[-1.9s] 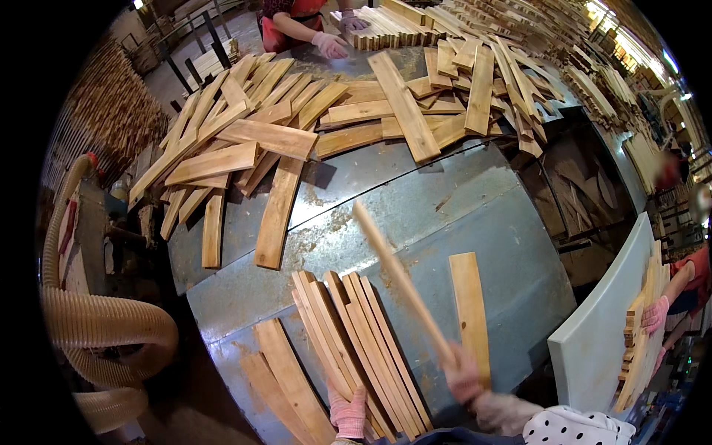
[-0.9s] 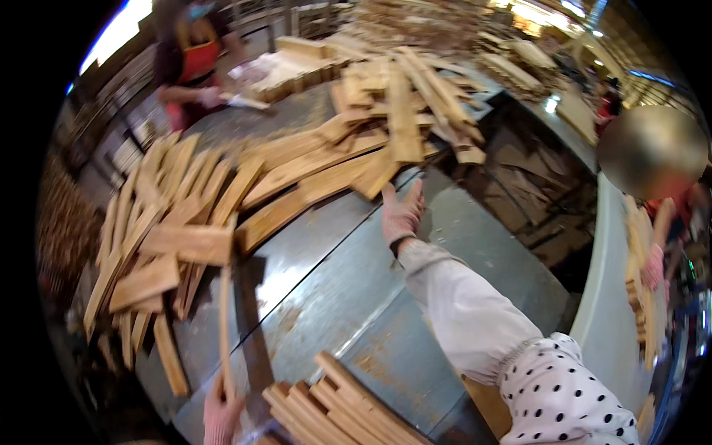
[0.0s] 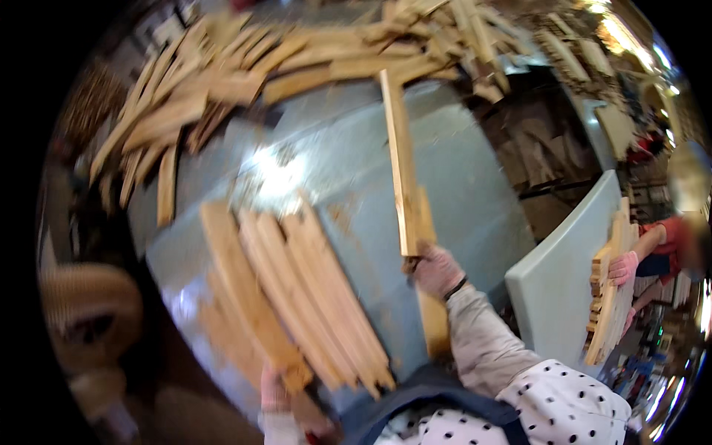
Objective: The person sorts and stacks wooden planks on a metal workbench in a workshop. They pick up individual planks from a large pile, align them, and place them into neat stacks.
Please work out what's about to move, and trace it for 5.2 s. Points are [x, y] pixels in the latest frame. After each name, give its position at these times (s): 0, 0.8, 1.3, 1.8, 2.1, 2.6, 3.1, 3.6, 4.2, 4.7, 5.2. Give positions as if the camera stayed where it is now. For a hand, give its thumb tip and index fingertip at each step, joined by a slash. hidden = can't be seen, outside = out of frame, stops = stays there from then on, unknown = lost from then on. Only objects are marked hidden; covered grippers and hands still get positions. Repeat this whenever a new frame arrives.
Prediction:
bundle of wooden planks on edge: [315, 298] [300, 308] [313, 303] [306, 278] [239, 264] [341, 313] [334, 313] [337, 310] stops
long wooden plank: [250, 295] [263, 336] [273, 326] [259, 318] [133, 408] [305, 346] [299, 346] [291, 342] [263, 390] [254, 389] [249, 400]
knotty wooden plank: [399, 165] [341, 326] [355, 302] [358, 293] [388, 285] [385, 332] [374, 329] [373, 322] [373, 329] [382, 335] [380, 315]
left hand: [285, 364]/[287, 347] [320, 369]/[309, 354] [263, 293]/[259, 290] [219, 279]/[244, 259] [173, 336]/[185, 291] [296, 338]/[289, 314] [314, 352]/[302, 334] [292, 349]/[287, 340] [262, 391]/[264, 381] [263, 390]/[246, 384] [318, 365]/[312, 354]
right hand: [416, 247]/[405, 240] [400, 363]/[398, 350] [341, 251]/[351, 242] [354, 207]/[331, 212] [400, 171]/[303, 201] [374, 311]/[379, 291] [382, 331]/[383, 316] [390, 326]/[387, 315] [386, 324]/[381, 313] [388, 330]/[387, 315] [393, 325]/[391, 314]

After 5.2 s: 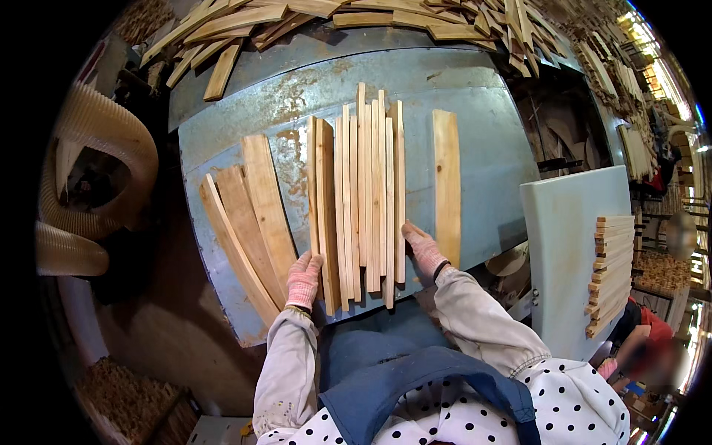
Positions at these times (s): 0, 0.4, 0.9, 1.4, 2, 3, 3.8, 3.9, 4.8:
bundle of wooden planks on edge: [358, 200] [357, 201] [375, 199] stops
knotty wooden plank: [400, 189] [402, 194] [406, 170] [475, 203] [466, 219] [451, 179] hidden hidden hidden
orange-toned wooden plank: [324, 217] [324, 203] [307, 206] [363, 184] [382, 202] [294, 205] [404, 185] [409, 198] [426, 200]
left hand: [320, 257]/[315, 250] [336, 259]/[322, 250] [310, 260]/[303, 254] [365, 234]/[361, 225] [387, 229]/[382, 224] [286, 259]/[285, 249] [403, 280]/[409, 251] [397, 277]/[400, 248] [314, 268]/[311, 261]
right hand: [404, 228]/[402, 225] [412, 227]/[405, 228] [409, 232]/[422, 222] [460, 262]/[475, 254] [448, 273]/[476, 261] [456, 230]/[476, 200] [415, 222]/[416, 205] [426, 222]/[427, 205] [462, 232]/[482, 230]

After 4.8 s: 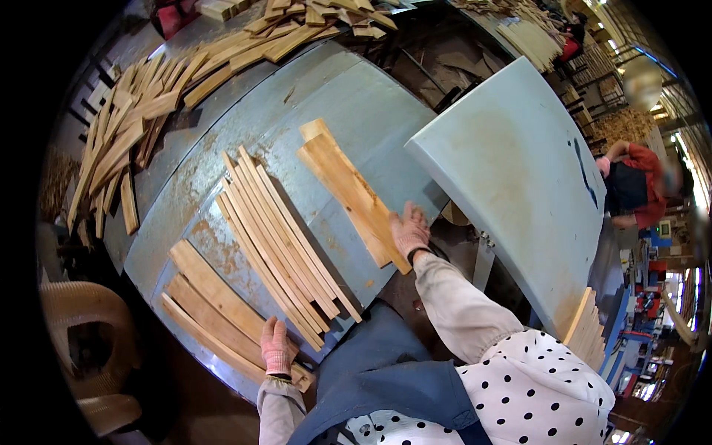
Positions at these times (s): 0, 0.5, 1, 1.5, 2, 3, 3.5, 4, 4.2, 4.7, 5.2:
bundle of wooden planks on edge: [278, 245] [278, 245] [278, 245] [278, 245] [278, 245] [281, 242] [294, 190] [311, 187] stops
orange-toned wooden plank: [354, 202] [346, 207] [350, 204] [350, 190] [396, 171] stops
reddish wooden plank: [150, 109] [150, 109] [150, 109] [150, 109] [150, 109] [150, 109] [150, 109] [150, 109] [156, 98] [165, 159] [215, 196]
pair of wooden planks: hidden hidden hidden hidden hidden hidden hidden [112, 171] [120, 151] [128, 181] [249, 262]
left hand: [279, 322]/[277, 317] [281, 324]/[274, 317] [278, 342]/[273, 335] [276, 345]/[271, 336] [211, 375]/[201, 365] [276, 265]/[257, 265] [280, 219]/[276, 219] [137, 198]/[131, 206] [126, 158]/[132, 164] [136, 181]/[141, 182] [298, 298]/[291, 297]
right hand: [389, 218]/[409, 203] [364, 232]/[383, 210] [366, 259]/[395, 231] [363, 262]/[389, 228] [270, 344]/[271, 298] [309, 229]/[319, 210] [306, 173]/[325, 155] [196, 98]/[204, 103] [178, 85]/[179, 92] [195, 164]/[201, 161] [271, 213]/[276, 202]

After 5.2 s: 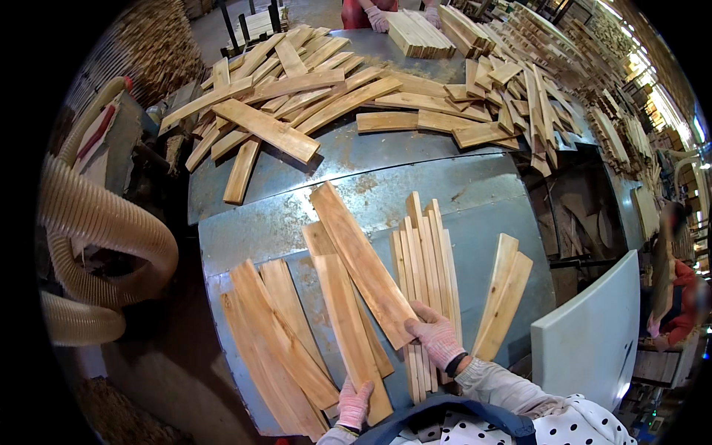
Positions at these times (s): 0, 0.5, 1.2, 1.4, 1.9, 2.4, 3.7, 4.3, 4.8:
reddish wooden plank: [365, 265] [383, 275] [335, 313] [341, 307] [345, 340] [385, 307] hidden hidden hidden
pair of wooden planks: [348, 328] [334, 285] [323, 329] [327, 314] [339, 359] [375, 312] hidden hidden hidden
broad wooden plank with knots: [267, 130] [267, 130] [267, 130] [267, 130] [267, 130] [267, 130] [267, 130] [350, 153] [497, 282]
light wooden plank: [241, 171] [241, 171] [241, 171] [241, 171] [241, 171] [241, 171] [238, 171] [277, 205] [362, 315]
long knotty wooden plank: hidden hidden hidden hidden hidden hidden [253, 129] [246, 172] [297, 261]
left hand: [371, 381]/[361, 371] [388, 333]/[349, 321] [353, 364]/[340, 346] [365, 359]/[330, 349] [332, 380]/[355, 364] [369, 348]/[367, 335] [255, 195]/[225, 180] [272, 255]/[293, 252] [366, 378]/[366, 364]
right hand: [410, 320]/[413, 305] [424, 321]/[422, 306] [390, 386]/[386, 364] [378, 398]/[371, 380] [393, 406]/[403, 372] [389, 391]/[399, 367] [328, 177]/[336, 148] [407, 186]/[368, 197] [512, 334]/[483, 326]

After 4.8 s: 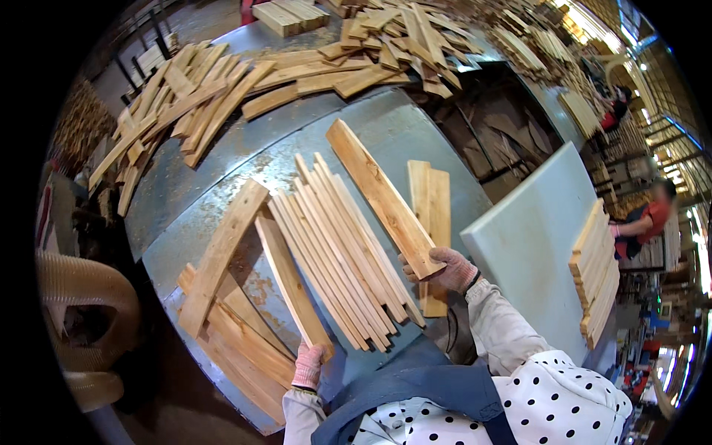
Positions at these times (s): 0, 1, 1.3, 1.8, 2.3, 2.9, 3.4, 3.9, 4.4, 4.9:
bundle of wooden planks on edge: [339, 256] [339, 256] [339, 256] [339, 256] [339, 256] [330, 261] [348, 279] [348, 279] [348, 279] [335, 246]
broad wooden plank with knots: [384, 198] [387, 230] [392, 225] [413, 212] [416, 215] [396, 240] [317, 284] [248, 331] [235, 301] [235, 301]
long knotty wooden plank: [220, 256] [231, 240] [233, 238] [243, 298] [268, 303] [297, 282] hidden hidden hidden hidden
left hand: [322, 344]/[319, 330] [217, 292]/[187, 263] [217, 288]/[195, 252] [212, 297]/[255, 284] [246, 300]/[276, 299] [319, 295]/[290, 282] [341, 314]/[339, 290] [241, 340]/[224, 327] [304, 325]/[284, 313] [342, 312]/[327, 310]
right hand: [436, 248]/[406, 252] [429, 284]/[425, 276] [437, 278]/[426, 279] [446, 273]/[425, 272] [446, 275]/[429, 275] [436, 306]/[436, 292] [399, 384]/[393, 371] [409, 340]/[409, 324] [418, 281]/[415, 275] [378, 282]/[387, 267]

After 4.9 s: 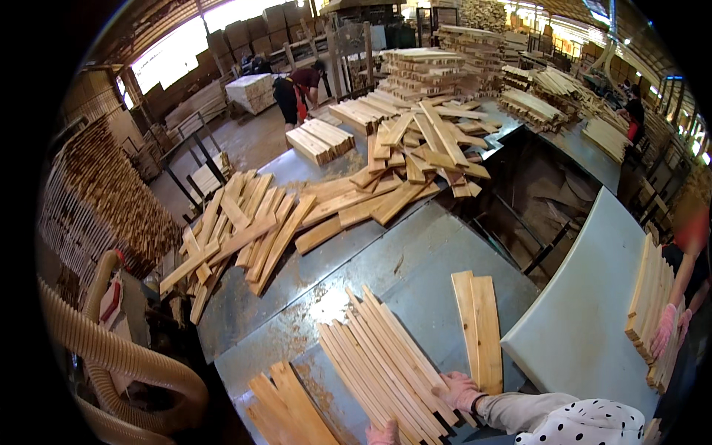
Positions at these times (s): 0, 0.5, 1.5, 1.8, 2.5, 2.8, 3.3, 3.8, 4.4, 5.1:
bundle of wooden planks on edge: [384, 367] [371, 377] [302, 203] [294, 201] [286, 203] [298, 189] stops
tan wooden plank: hidden hidden hidden hidden hidden hidden hidden [474, 185] [464, 174] [419, 209]
slim wooden plank: hidden hidden hidden hidden hidden hidden hidden hidden [434, 150] [385, 190]
left hand: [399, 417]/[387, 416] [373, 430]/[369, 419] [283, 224]/[286, 226] [273, 215]/[277, 220] [258, 214]/[266, 220] [257, 223]/[267, 228] [297, 274]/[281, 271] [361, 311]/[342, 305] [427, 165]/[422, 144] [400, 260]/[391, 247]
right hand: [434, 389]/[445, 373] [415, 412]/[433, 385] [320, 202]/[321, 209] [309, 192]/[314, 200] [316, 195]/[321, 197] [344, 220]/[341, 217] [456, 214]/[455, 218] [483, 187]/[493, 201] [464, 179]/[463, 175] [419, 227]/[424, 221]

